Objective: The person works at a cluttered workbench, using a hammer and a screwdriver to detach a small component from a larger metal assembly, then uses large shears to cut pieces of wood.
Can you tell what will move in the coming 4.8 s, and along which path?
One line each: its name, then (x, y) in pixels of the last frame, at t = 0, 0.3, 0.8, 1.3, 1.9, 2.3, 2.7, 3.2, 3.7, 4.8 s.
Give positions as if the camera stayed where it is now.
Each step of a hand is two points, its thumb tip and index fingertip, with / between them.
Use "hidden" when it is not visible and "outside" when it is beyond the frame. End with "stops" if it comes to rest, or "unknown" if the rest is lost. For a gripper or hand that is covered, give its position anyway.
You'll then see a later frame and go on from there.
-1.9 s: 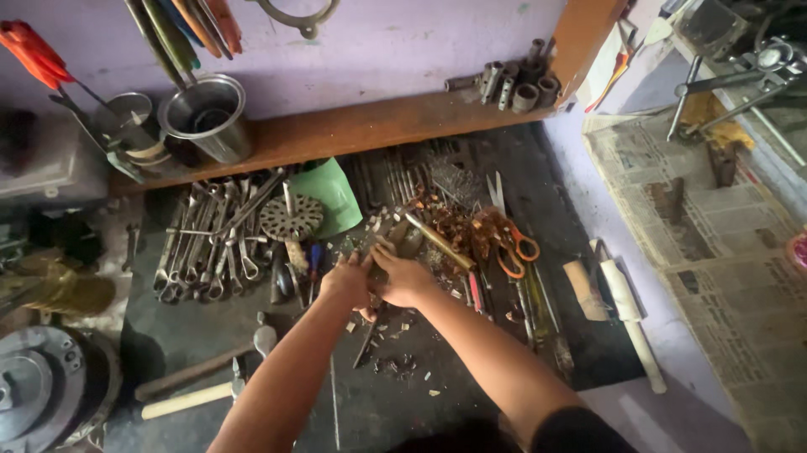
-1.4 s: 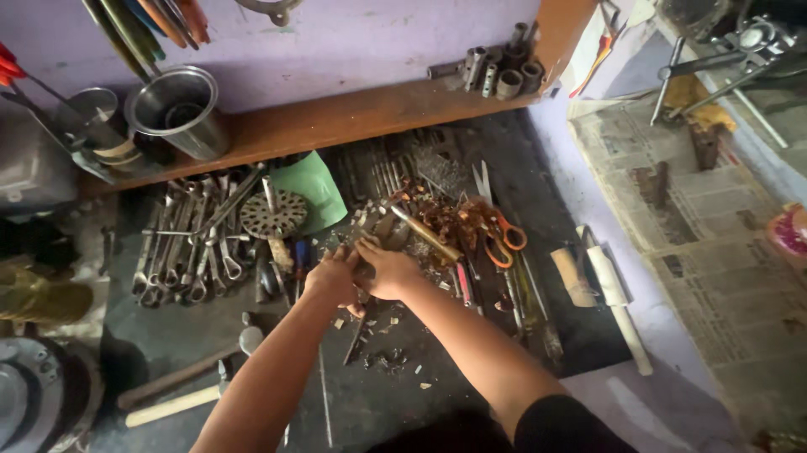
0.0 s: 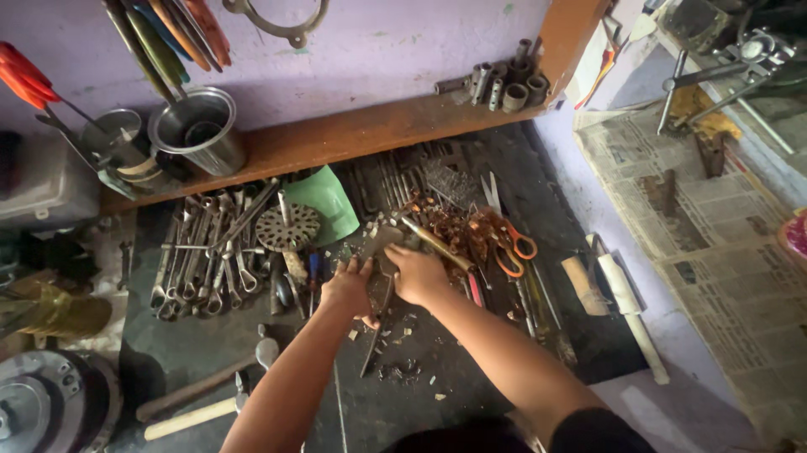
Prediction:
small brown piece of sandpaper: (387, 239) (394, 228) (392, 234) (393, 234) (400, 228) (396, 230) (398, 223) (400, 234) stops

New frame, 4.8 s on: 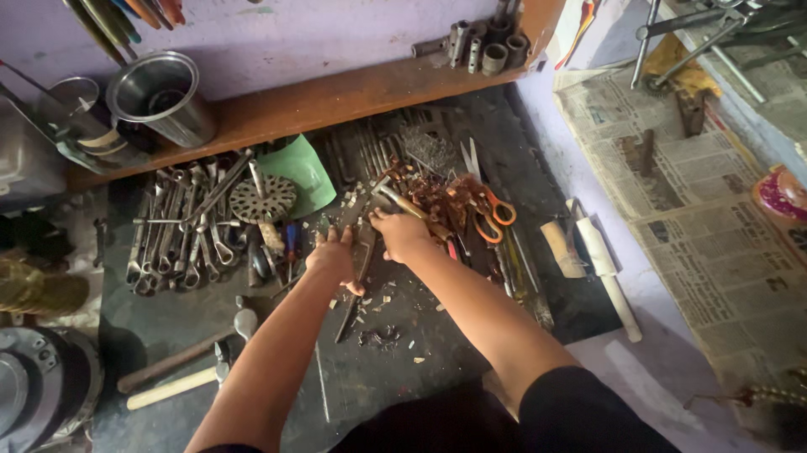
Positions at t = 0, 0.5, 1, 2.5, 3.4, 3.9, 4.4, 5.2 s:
large rusty metal shears: (366, 235) (366, 235) (366, 237) (366, 239) (352, 246) (349, 246) (349, 244) (332, 251)
small brown piece of sandpaper: (380, 208) (380, 206) (379, 213) (396, 249) (428, 250) (388, 239) (390, 224) (391, 230)
left hand: (359, 298)/(347, 225) (359, 298)/(347, 226) (359, 299)/(346, 227) (362, 290)/(343, 229) (332, 256)/(335, 234) (348, 266)/(329, 231) (351, 277)/(326, 231) (307, 253)/(315, 230)
right hand: (389, 260)/(372, 213) (388, 260)/(373, 214) (391, 262)/(373, 221) (388, 254)/(393, 249) (415, 252)/(420, 251) (386, 248)/(392, 244) (388, 229)/(394, 228) (389, 237)/(396, 234)

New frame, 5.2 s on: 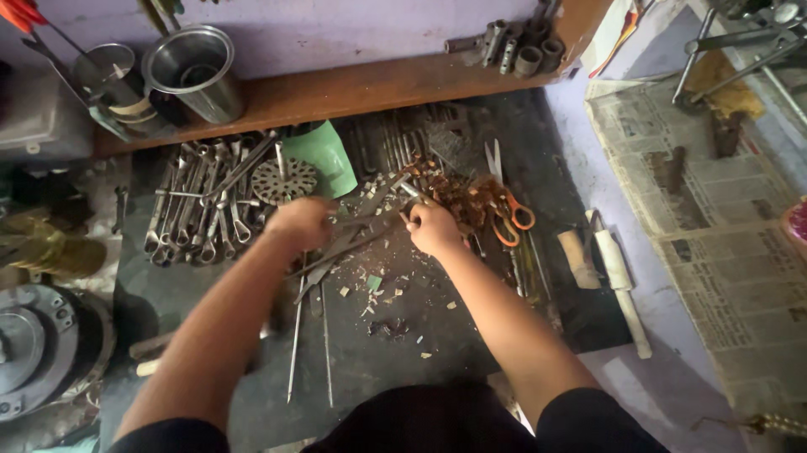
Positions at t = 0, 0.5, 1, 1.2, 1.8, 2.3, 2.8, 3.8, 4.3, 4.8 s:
large rusty metal shears: (351, 232) (348, 238) (348, 238) (354, 232) (361, 223) (360, 223) (359, 221) stops
small brown piece of sandpaper: (410, 218) (407, 218) (406, 216) (404, 215) (390, 218) (386, 208) stops
round black metal component with white tag: hidden hidden (207, 281) (181, 289) stops
left hand: (326, 231)/(335, 210) (304, 253)/(268, 239) (334, 252)/(306, 228) (354, 251)/(334, 210) (359, 248)/(342, 226) (358, 249)/(340, 226) (356, 248)/(342, 232) (355, 247)/(340, 234) (353, 244)/(340, 215) (357, 239)/(344, 205)
right hand: (407, 225)/(414, 222) (405, 225)/(412, 221) (404, 227)/(408, 220) (401, 219)/(407, 214) (386, 219)/(391, 220) (381, 211)/(386, 211) (378, 217)/(384, 205) (379, 217)/(385, 212) (377, 211)/(386, 203) (377, 214)/(382, 202)

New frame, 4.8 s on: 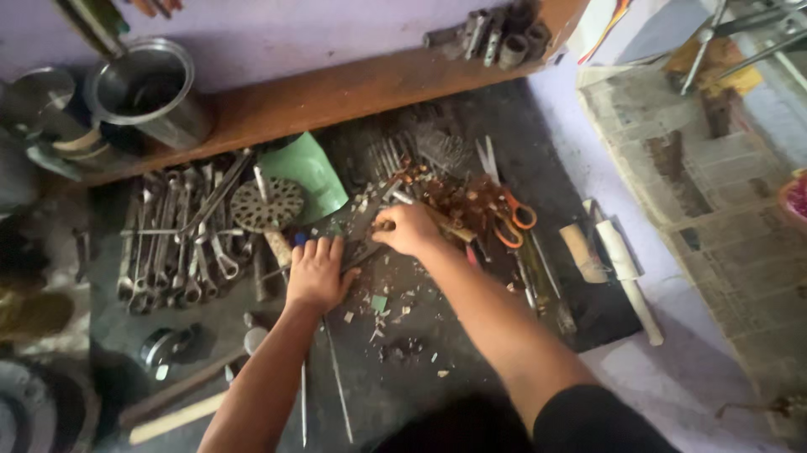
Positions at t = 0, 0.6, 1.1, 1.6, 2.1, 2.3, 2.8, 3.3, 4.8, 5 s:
small brown piece of sandpaper: (381, 225) (387, 220) (398, 209) (400, 211) (404, 227) (406, 224) (403, 231) (405, 230) (396, 228) (394, 229)
right hand: (375, 239)/(378, 224) (377, 220)/(384, 215) (396, 210)/(400, 210) (398, 212)/(404, 212) (394, 233)/(403, 226) (398, 225)/(408, 221) (399, 239)/(405, 229) (400, 231)/(408, 227) (398, 233)/(397, 227) (402, 248)/(395, 242)

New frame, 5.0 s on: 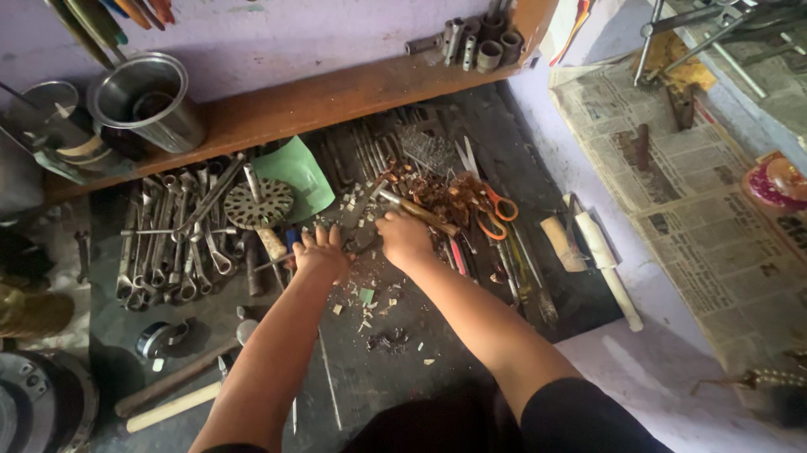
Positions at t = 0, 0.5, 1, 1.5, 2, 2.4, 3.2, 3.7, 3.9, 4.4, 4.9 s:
small brown piece of sandpaper: (382, 219) (384, 213) (390, 212) (389, 218) (383, 224) (387, 230) (387, 215) (374, 231) (395, 218) (392, 226) (378, 235)
right hand: (390, 236)/(383, 232) (387, 229)/(384, 222) (406, 233)/(390, 213) (407, 243)/(397, 227) (391, 233)/(380, 221) (386, 241)/(389, 230) (400, 240)/(380, 210) (402, 258)/(381, 230) (410, 250)/(391, 214) (391, 251)/(393, 217) (383, 251)/(372, 229)

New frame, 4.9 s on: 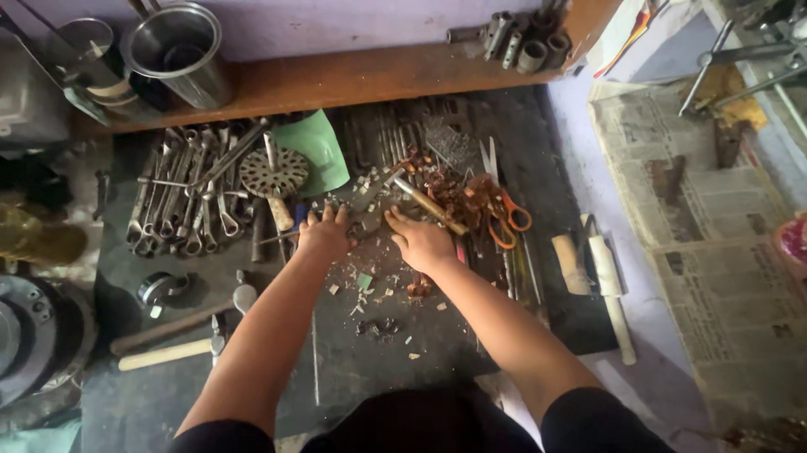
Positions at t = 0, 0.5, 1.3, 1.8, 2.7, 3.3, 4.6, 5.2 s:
small brown piece of sandpaper: (391, 220) (388, 216) (381, 210) (376, 221) stops
right hand: (393, 237)/(386, 214) (386, 216)/(386, 215) (376, 217)/(379, 211) (378, 225)/(390, 225) (369, 215)/(384, 231) (370, 220)/(385, 217) (389, 223)/(388, 219) (383, 223)/(389, 221)

